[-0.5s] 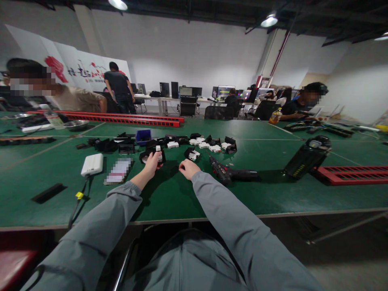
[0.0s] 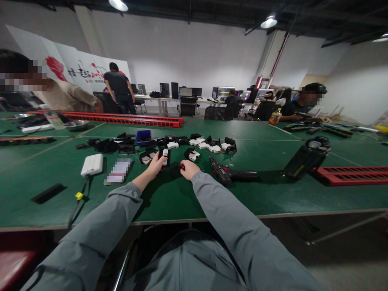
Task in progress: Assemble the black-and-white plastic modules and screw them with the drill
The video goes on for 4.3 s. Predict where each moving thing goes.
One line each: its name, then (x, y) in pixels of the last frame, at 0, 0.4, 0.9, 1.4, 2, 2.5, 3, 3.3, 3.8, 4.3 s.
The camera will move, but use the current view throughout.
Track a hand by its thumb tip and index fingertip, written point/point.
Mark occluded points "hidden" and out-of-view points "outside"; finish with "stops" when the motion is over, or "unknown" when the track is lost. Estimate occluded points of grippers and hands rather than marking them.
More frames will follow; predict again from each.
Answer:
black-and-white plastic module: (164, 157) (166, 158) (167, 159) (171, 162) (172, 162) (165, 158) (164, 157) (172, 160) stops
left hand: (167, 158)/(166, 155) (167, 157)/(168, 155) (168, 160)/(168, 156) (173, 164)/(172, 157) (173, 165)/(172, 156) (166, 157)/(168, 157) (166, 156)/(166, 156) (172, 162)/(171, 156) (174, 166)/(174, 158) (175, 167)/(175, 159)
right hand: (182, 169)/(180, 167) (182, 169)/(181, 167) (178, 164)/(177, 164) (174, 164)/(173, 164) (175, 165)/(176, 165) (179, 166)/(177, 164) (179, 166)/(178, 166) (177, 160)/(176, 160) (174, 164)/(173, 163) (175, 164)/(173, 163)

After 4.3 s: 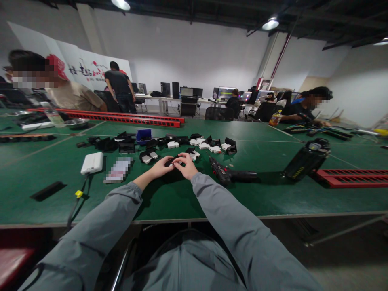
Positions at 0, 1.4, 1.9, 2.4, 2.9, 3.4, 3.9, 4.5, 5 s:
black-and-white plastic module: (173, 162) (172, 160) (173, 162) (172, 159) (167, 157) (169, 159) (170, 159) (169, 159) (166, 157)
black and red cordless drill: (229, 174) (229, 174) (229, 174) (229, 174) (223, 173) (213, 171) (209, 171) (210, 168) (220, 164)
left hand: (175, 167)/(175, 159) (173, 162)/(174, 157) (174, 163)/(176, 156) (174, 161)/(174, 156) (171, 157)/(170, 155) (173, 160)/(171, 157) (174, 160)/(171, 157) (173, 159)/(171, 157) (171, 157)/(168, 156)
right hand: (175, 164)/(174, 163) (175, 164)/(177, 157) (175, 164)/(176, 156) (176, 164)/(176, 153) (222, 164)/(222, 164) (208, 163)/(209, 159) (204, 182)/(200, 159) (207, 178)/(209, 153) (235, 154)/(215, 149)

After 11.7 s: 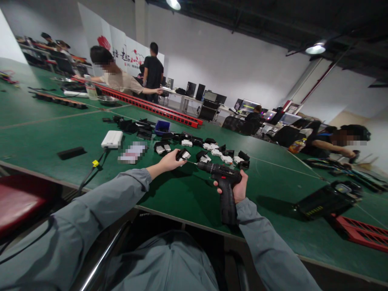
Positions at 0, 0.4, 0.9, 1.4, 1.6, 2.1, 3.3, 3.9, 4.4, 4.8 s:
black-and-white plastic module: (183, 155) (183, 155) (183, 155) (181, 156) (181, 156) (182, 157) (190, 158) (195, 157) stops
black and red cordless drill: (226, 182) (226, 181) (228, 180) (245, 178) (242, 182) (228, 192) (234, 190) stops
black plastic housing: (161, 145) (161, 145) (161, 145) (161, 145) (161, 145) (161, 145) (161, 145) (166, 147) (170, 148) (175, 154)
white plastic breaker module: (162, 149) (162, 149) (162, 149) (162, 149) (162, 149) (162, 149) (162, 149) (168, 151) (173, 153) (175, 156)
left hand: (186, 161)/(182, 153) (186, 161)/(182, 152) (186, 161)/(182, 152) (186, 164)/(183, 152) (186, 164)/(184, 153) (186, 164)/(184, 153) (188, 164)/(188, 152) (171, 146)/(166, 138) (170, 152)/(169, 148) (172, 158)/(175, 150)
right hand: (241, 170)/(222, 166) (241, 170)/(221, 166) (244, 169)/(224, 165) (252, 174)/(246, 163) (237, 186)/(239, 171) (221, 201)/(222, 181) (194, 168)/(196, 167) (195, 170)/(196, 164) (193, 172)/(194, 166) (182, 171)/(182, 166)

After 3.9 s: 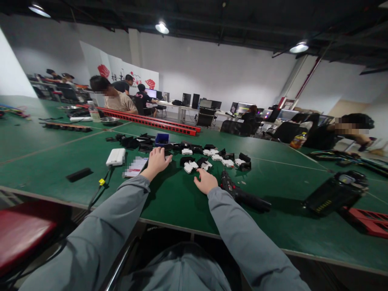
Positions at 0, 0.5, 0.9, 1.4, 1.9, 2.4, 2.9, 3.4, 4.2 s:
black plastic housing: (166, 158) (170, 159) (176, 164) (177, 165) (179, 164) (176, 158) (185, 166) (178, 176) (178, 182)
white plastic breaker module: (169, 162) (173, 164) (176, 166) (179, 170) (182, 170) (179, 166) (179, 166) (179, 166) (183, 160)
left hand: (171, 157)/(166, 150) (171, 163)/(169, 159) (173, 169)/(175, 161) (178, 171)/(176, 162) (179, 169)/(177, 161) (176, 164)/(174, 156) (183, 167)/(184, 163) (179, 166)/(184, 182) (181, 168)/(183, 187)
right hand: (196, 177)/(197, 172) (195, 179)/(196, 174) (184, 180)/(183, 175) (192, 177)/(193, 173) (192, 178)/(193, 172) (192, 178)/(193, 173) (192, 177)/(193, 171) (187, 174)/(188, 167) (185, 165)/(186, 161)

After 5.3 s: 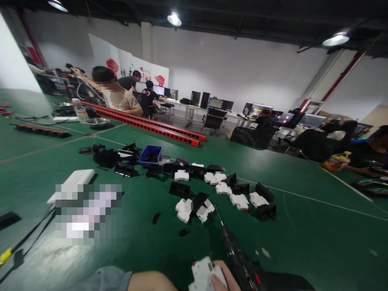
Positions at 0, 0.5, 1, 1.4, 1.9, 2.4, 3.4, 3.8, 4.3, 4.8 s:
black plastic housing: hidden hidden outside outside (189, 233) (186, 239) (187, 246) (184, 261) (182, 269) (177, 281)
white plastic breaker module: hidden (196, 266) (203, 272) (218, 287) (222, 279) (207, 271) (200, 280) (197, 284) outside outside

